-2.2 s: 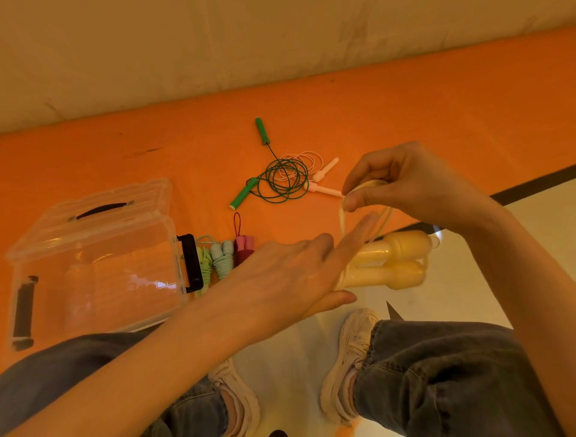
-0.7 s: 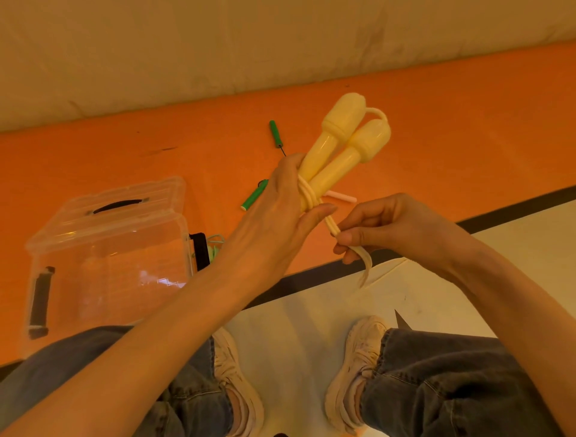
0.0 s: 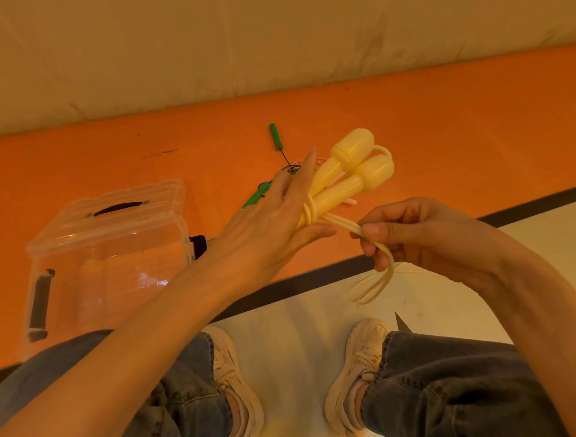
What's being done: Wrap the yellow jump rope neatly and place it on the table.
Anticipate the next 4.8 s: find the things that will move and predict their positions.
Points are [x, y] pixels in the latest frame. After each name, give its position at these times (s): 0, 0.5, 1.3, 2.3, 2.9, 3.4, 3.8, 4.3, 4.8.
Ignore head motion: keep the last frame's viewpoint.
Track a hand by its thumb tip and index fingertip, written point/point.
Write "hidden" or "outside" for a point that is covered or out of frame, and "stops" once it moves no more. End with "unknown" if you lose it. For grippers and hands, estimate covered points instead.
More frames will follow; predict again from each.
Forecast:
yellow jump rope: [320, 198] [330, 214] [337, 249] [365, 281] [377, 278] [332, 212] [318, 209] [320, 217] [312, 211]
left hand: [338, 229]/[320, 141] [325, 244]/[318, 188] [337, 271]/[325, 208] [359, 305]/[369, 251] [378, 302]/[378, 237] [347, 231]/[330, 171] [333, 224]/[318, 178] [317, 240]/[306, 198] [316, 226]/[301, 188]
right hand: [365, 235]/[353, 243] [336, 250]/[327, 262] [377, 197]/[366, 189] [361, 216]/[352, 210] [373, 230]/[357, 227] [357, 241]/[338, 240] [347, 233]/[331, 246] [331, 239]/[321, 252] [344, 250]/[339, 239]

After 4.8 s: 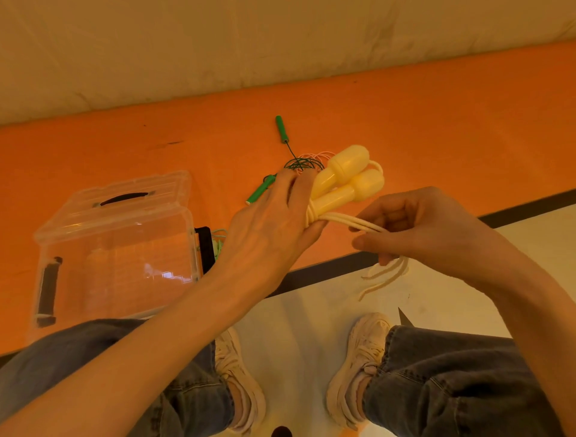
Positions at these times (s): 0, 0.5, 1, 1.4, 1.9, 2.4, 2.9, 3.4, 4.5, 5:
yellow jump rope: [320, 202] [336, 230] [362, 264] [365, 265] [376, 281] [338, 216] [314, 199] [317, 206] [323, 234] [341, 259]
left hand: [324, 217]/[309, 179] [331, 248]/[320, 212] [365, 281]/[372, 207] [363, 281]/[362, 234] [377, 305]/[382, 247] [357, 239]/[347, 182] [332, 218]/[309, 181] [328, 226]/[314, 182] [331, 246]/[328, 208] [350, 282]/[358, 225]
right hand: [352, 242]/[347, 230] [382, 193]/[383, 174] [364, 200]/[364, 193] [361, 209]/[364, 197] [379, 233]/[364, 219] [377, 225]/[375, 226] [350, 223]/[331, 237] [347, 219]/[339, 244] [381, 174]/[370, 176] [354, 189]/[352, 191]

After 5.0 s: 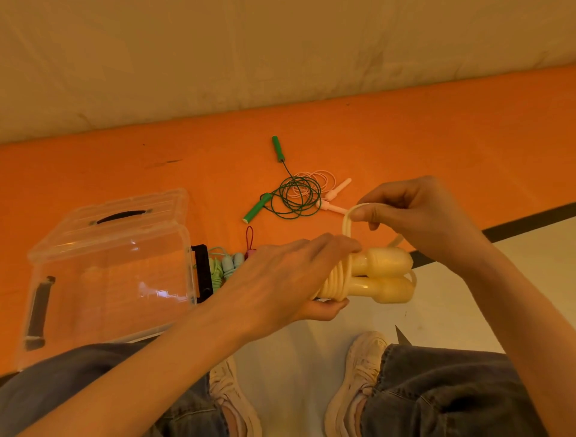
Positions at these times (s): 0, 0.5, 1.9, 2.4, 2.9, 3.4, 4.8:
yellow jump rope: [338, 279] [344, 286] [309, 232] [303, 239] [308, 259] [320, 263] [287, 221]
left hand: [347, 303]/[354, 247] [352, 307]/[351, 256] [311, 249]/[306, 206] [315, 253]/[306, 207] [321, 273]/[319, 220] [349, 289]/[332, 218] [315, 232]/[288, 198]
right hand: [349, 212]/[347, 213] [355, 224]/[356, 218] [332, 256]/[322, 274] [328, 273]/[311, 275] [350, 214]/[351, 202] [333, 204]/[335, 197] [323, 259]/[313, 271]

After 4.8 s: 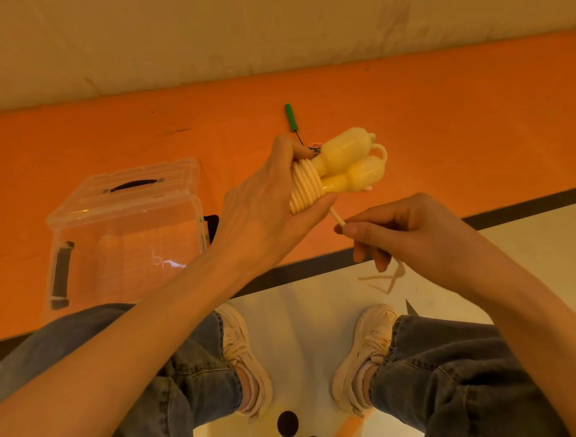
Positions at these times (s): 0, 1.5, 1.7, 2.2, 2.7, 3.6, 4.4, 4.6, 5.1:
yellow jump rope: [308, 184] [332, 231] [336, 232] [336, 219] [307, 188] [316, 207] [340, 241] [343, 244] [341, 225]
left hand: [337, 196]/[309, 160] [356, 258]/[336, 211] [368, 262]/[344, 196] [366, 247]/[357, 182] [339, 207]/[317, 156] [350, 226]/[320, 179] [371, 266]/[343, 224] [373, 274]/[346, 219] [379, 256]/[363, 187]
right hand: [345, 224]/[334, 237] [358, 157]/[362, 149] [357, 164]/[360, 154] [361, 183]/[359, 178] [342, 215]/[336, 227] [362, 243]/[355, 243] [355, 173]/[350, 170] [352, 177]/[351, 178] [364, 180]/[356, 182]

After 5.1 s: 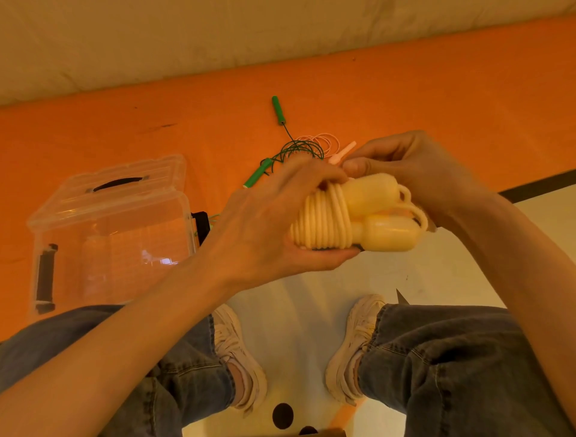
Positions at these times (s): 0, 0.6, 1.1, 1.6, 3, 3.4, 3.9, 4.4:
yellow jump rope: [323, 218] [283, 172] [288, 182] [297, 190] [282, 163] [279, 171] [274, 173] [284, 182]
left hand: [360, 248]/[344, 178] [324, 192]/[276, 140] [326, 201]/[287, 153] [336, 211]/[296, 175] [311, 167]/[286, 158] [283, 126]/[321, 158] [267, 127]/[329, 161] [280, 136]/[340, 177]
right hand: [344, 171]/[338, 173] [332, 209]/[320, 219] [325, 209]/[311, 225] [342, 185]/[335, 161] [396, 122]/[373, 115] [375, 142]/[346, 136] [363, 157]/[332, 142] [370, 141]/[350, 129]

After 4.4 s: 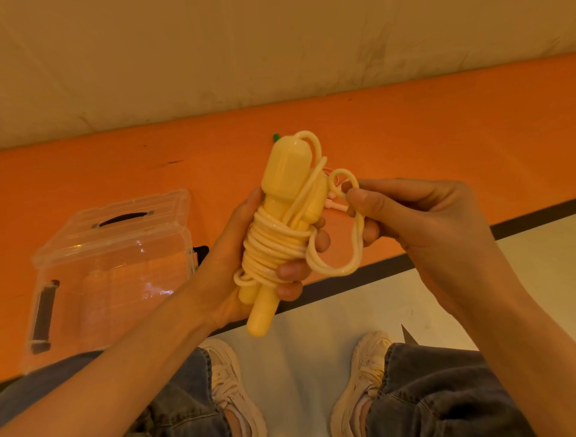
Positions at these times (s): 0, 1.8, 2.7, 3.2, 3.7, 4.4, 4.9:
yellow jump rope: [280, 234] [294, 243] [302, 247] [302, 253] [302, 249] stops
left hand: [276, 192]/[334, 228] [287, 201]/[341, 238] [306, 213]/[336, 247] [310, 206]/[344, 250] [302, 210]/[343, 248] [297, 207]/[341, 237] [301, 207]/[344, 240]
right hand: [359, 199]/[341, 185] [343, 207]/[342, 194] [363, 203]/[331, 190] [361, 211]/[349, 220] [354, 207]/[334, 210] [367, 194]/[357, 195] [361, 198]/[342, 187]

